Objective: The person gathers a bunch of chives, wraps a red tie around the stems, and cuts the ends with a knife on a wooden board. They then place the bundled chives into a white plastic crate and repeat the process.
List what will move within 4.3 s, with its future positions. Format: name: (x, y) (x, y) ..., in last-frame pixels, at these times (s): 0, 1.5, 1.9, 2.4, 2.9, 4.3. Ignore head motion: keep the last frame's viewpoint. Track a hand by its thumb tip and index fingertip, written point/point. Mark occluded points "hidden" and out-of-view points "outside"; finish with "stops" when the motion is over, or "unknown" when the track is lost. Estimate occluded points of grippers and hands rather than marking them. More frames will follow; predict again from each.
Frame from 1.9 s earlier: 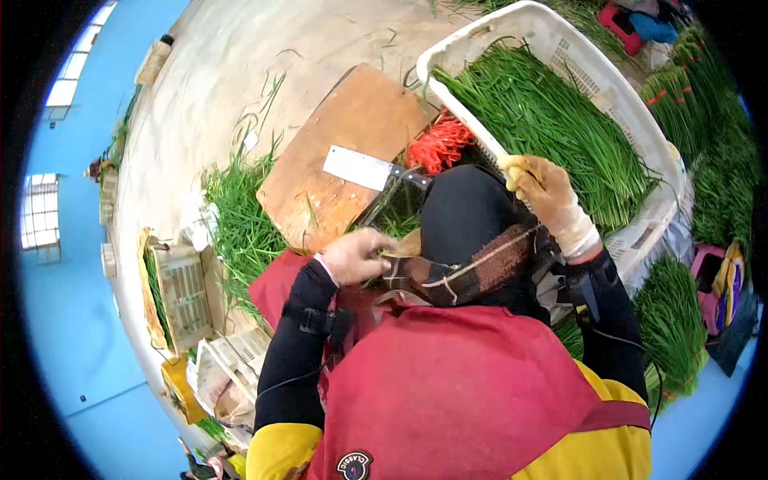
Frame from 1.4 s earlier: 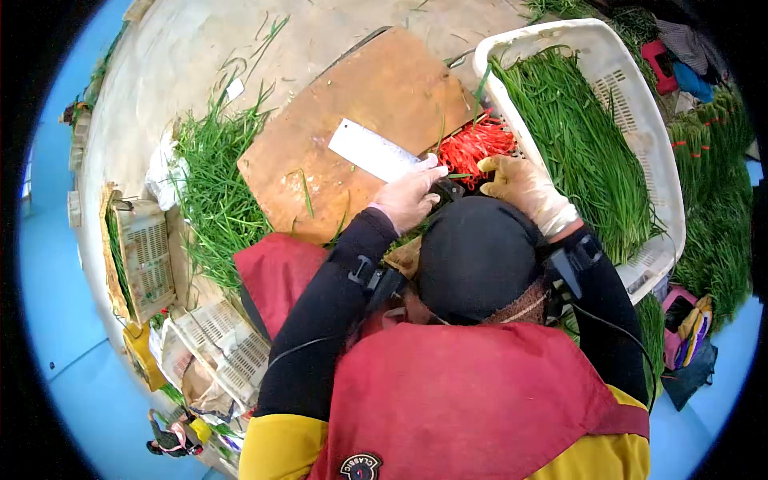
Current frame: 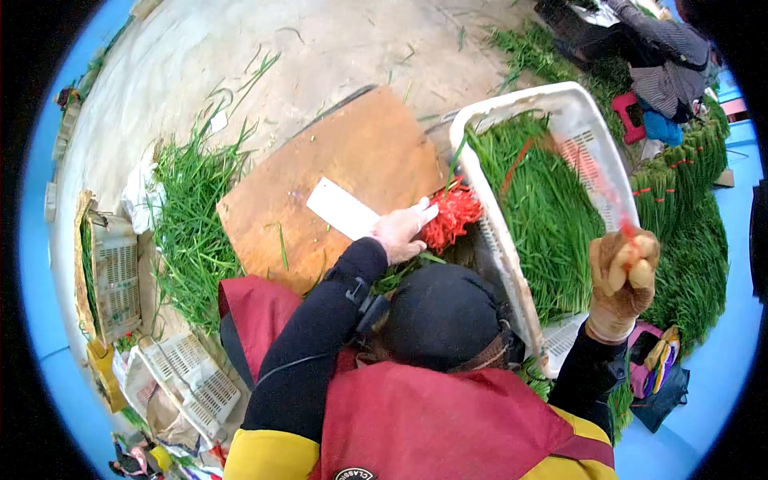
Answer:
red tie: (582, 168) (367, 202) (292, 214) (282, 223) (281, 223) (291, 222)
left hand: (422, 242)/(435, 201) (353, 190)/(355, 186) (327, 200)/(333, 201) (313, 212)/(306, 232) (312, 240)/(286, 252) (318, 242)/(308, 259)
right hand: (637, 267)/(623, 260) (371, 178)/(367, 185) (373, 210)/(380, 212) (553, 220)/(569, 199) (587, 281)/(617, 258) (594, 273)/(606, 265)

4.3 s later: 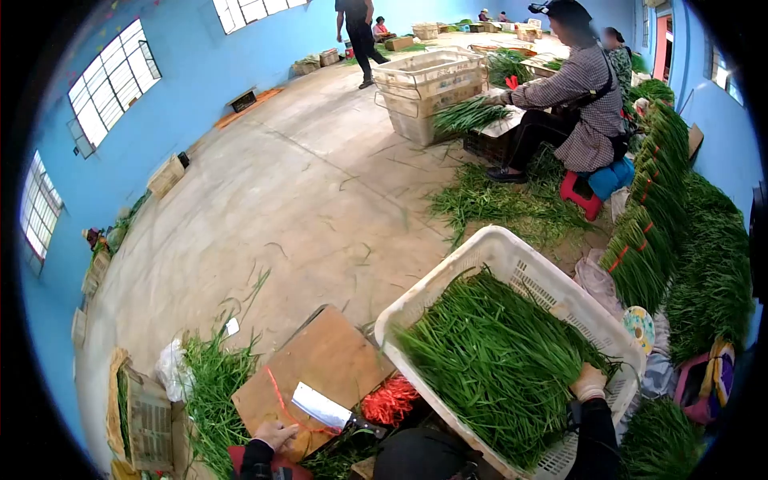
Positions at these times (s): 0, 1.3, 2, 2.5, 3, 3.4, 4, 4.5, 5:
bunch of chives: (546, 348) (528, 349) (526, 343) (551, 341) (569, 369) (554, 408) (547, 417) (533, 415) (516, 423)
single yellowed chive stalk: hidden hidden hidden hidden hidden (552, 432) (526, 447) (509, 455) (504, 459)
left hand: (296, 425)/(293, 436) (288, 430)/(286, 440) (285, 434)/(281, 443) (280, 442)/(279, 447) (335, 460)/(334, 446) outside/(508, 475) outside/(507, 477) (495, 477)/(477, 475) outside/(481, 475)
right hand: (576, 382)/(589, 366) (573, 374)/(578, 365) (573, 382)/(583, 363) (589, 388)/(596, 377) (565, 431)/(559, 420) (518, 476)/(517, 457) (509, 470)/(511, 446) (496, 468)/(496, 450) (502, 465)/(494, 448)

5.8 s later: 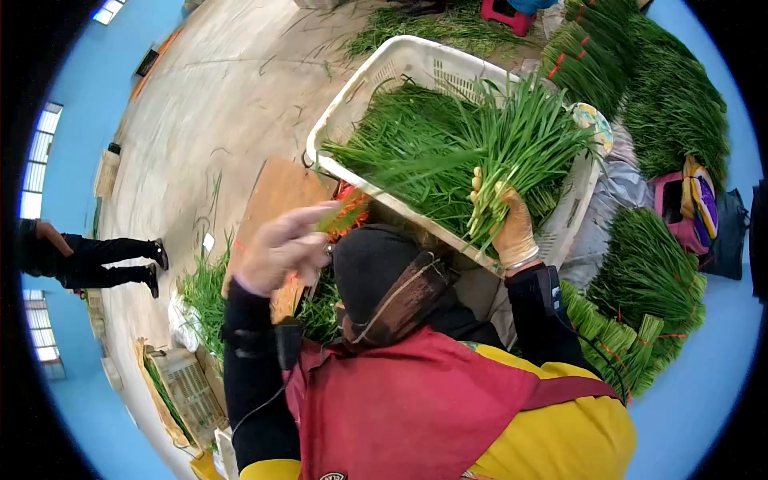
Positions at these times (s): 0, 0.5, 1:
bunch of chives: (522, 156) (486, 148) (441, 156)
left hand: (316, 234)/(323, 203) (406, 189)/(398, 155) (429, 229)/(415, 182)
right hand: (507, 185)/(490, 173) (460, 198)/(454, 177) (438, 223)/(434, 201)

